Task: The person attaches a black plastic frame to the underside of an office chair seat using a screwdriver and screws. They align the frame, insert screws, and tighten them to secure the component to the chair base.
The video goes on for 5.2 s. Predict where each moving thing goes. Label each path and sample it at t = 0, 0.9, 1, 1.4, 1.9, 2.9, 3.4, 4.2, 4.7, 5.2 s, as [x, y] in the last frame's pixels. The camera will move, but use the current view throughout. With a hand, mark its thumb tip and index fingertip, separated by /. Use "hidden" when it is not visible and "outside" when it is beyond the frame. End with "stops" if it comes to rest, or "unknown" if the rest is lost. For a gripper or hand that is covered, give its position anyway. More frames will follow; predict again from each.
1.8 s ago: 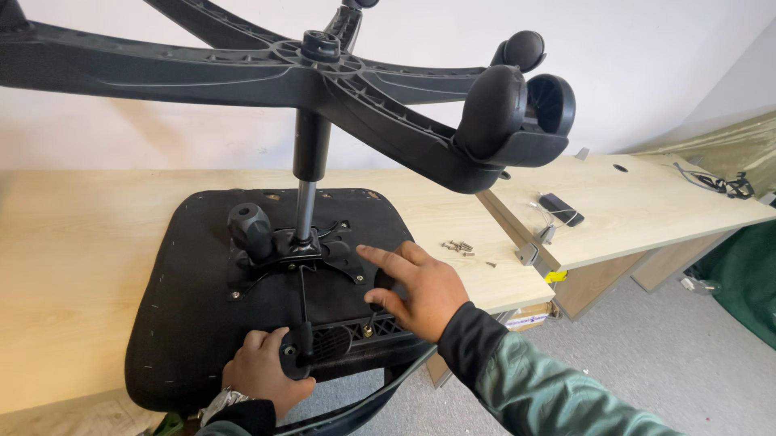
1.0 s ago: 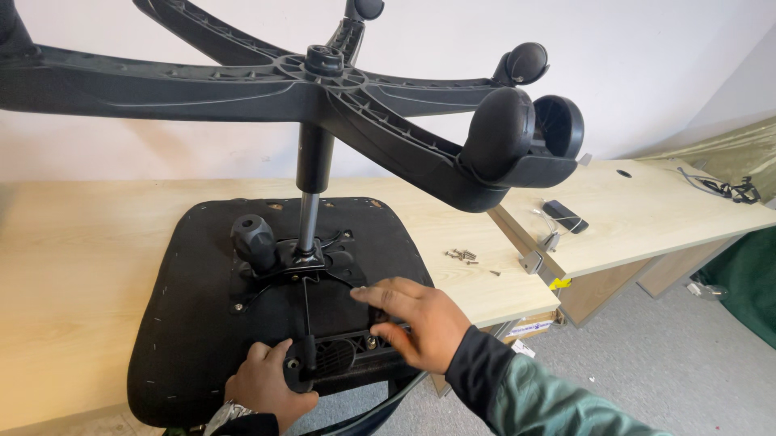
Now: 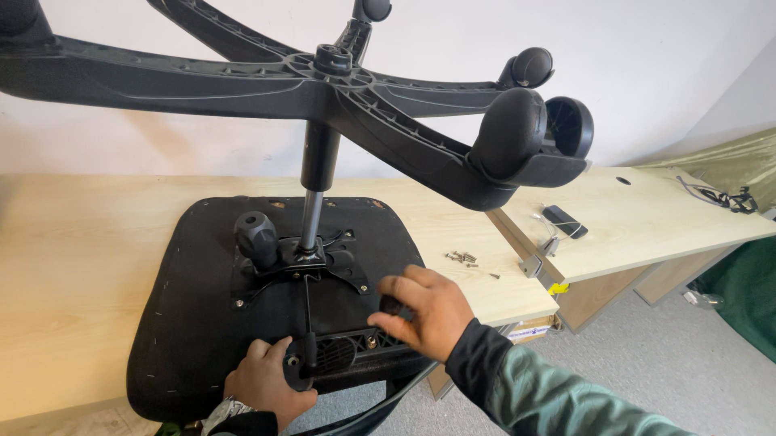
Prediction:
black-handled screwdriver: [387, 308] [389, 305] [390, 302] [391, 301] [383, 305] [370, 301] [374, 293] [380, 289] [375, 294] [371, 292]
left hand: [309, 397]/[281, 344] [410, 421]/[407, 376] [404, 388]/[382, 340] [377, 342]/[363, 334] [374, 338]/[365, 333] [376, 343]/[365, 333] [375, 343]/[366, 336] [374, 340]/[368, 331] [372, 338]/[369, 331] [366, 340]/[369, 337]
right hand: [373, 320]/[381, 287] [406, 315]/[388, 274] [404, 311]/[389, 270] [404, 311]/[384, 269] [393, 320]/[362, 283] [370, 318]/[352, 281] [360, 306]/[365, 264] [366, 304]/[372, 271] [381, 308]/[361, 278] [356, 312]/[365, 266]

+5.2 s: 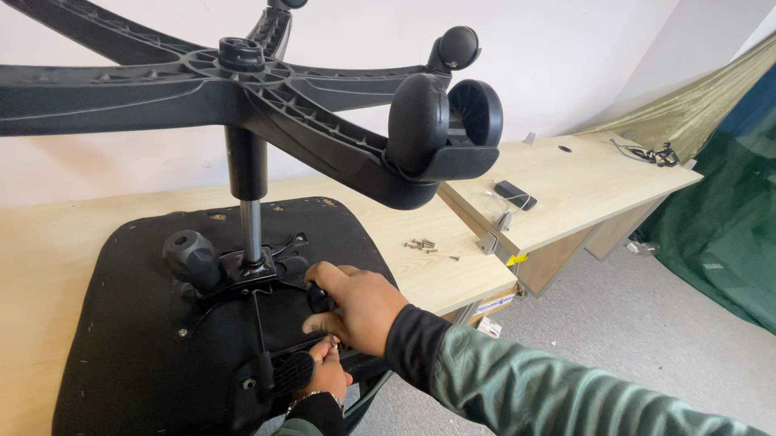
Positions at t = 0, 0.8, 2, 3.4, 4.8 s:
black-handled screwdriver: [320, 304] [315, 306] [336, 303] stops
left hand: [333, 344]/[337, 340] [338, 352]/[334, 337] [336, 356]/[333, 337] [345, 384]/[326, 339] [346, 388]/[328, 336]
right hand: [306, 328]/[311, 277] [305, 318]/[287, 275] [328, 313]/[320, 268] [320, 320]/[314, 273] [320, 310]/[310, 270]

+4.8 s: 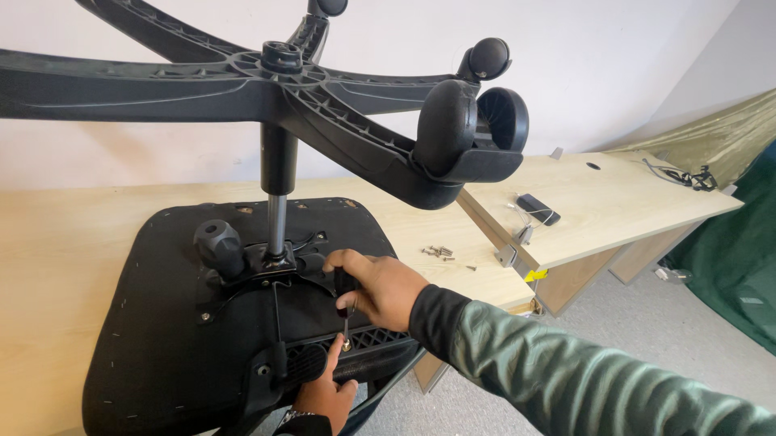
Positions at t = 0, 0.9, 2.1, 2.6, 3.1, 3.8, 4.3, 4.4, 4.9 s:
black-handled screwdriver: [346, 296] [347, 291] [347, 295] [345, 295] [351, 289] [332, 293] [320, 288] [317, 287] [332, 283]
left hand: [353, 385]/[339, 333] [351, 388]/[337, 336] [340, 393]/[336, 337] [338, 394]/[334, 336] [335, 393]/[327, 340] [337, 394]/[331, 335] [337, 396]/[332, 337] [337, 397]/[333, 339] [341, 403]/[335, 342]
right hand: [336, 302]/[329, 263] [335, 295]/[348, 249] [347, 300]/[330, 259] [346, 298]/[322, 258] [340, 288]/[348, 246] [333, 294]/[312, 255] [312, 294]/[291, 246] [310, 287]/[310, 241] [320, 289]/[318, 223]

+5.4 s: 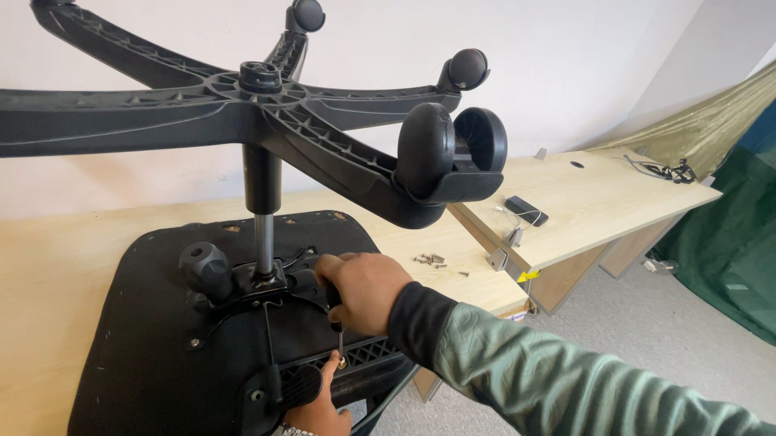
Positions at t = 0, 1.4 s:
right hand: [336, 319]/[329, 280] [329, 328]/[302, 299]

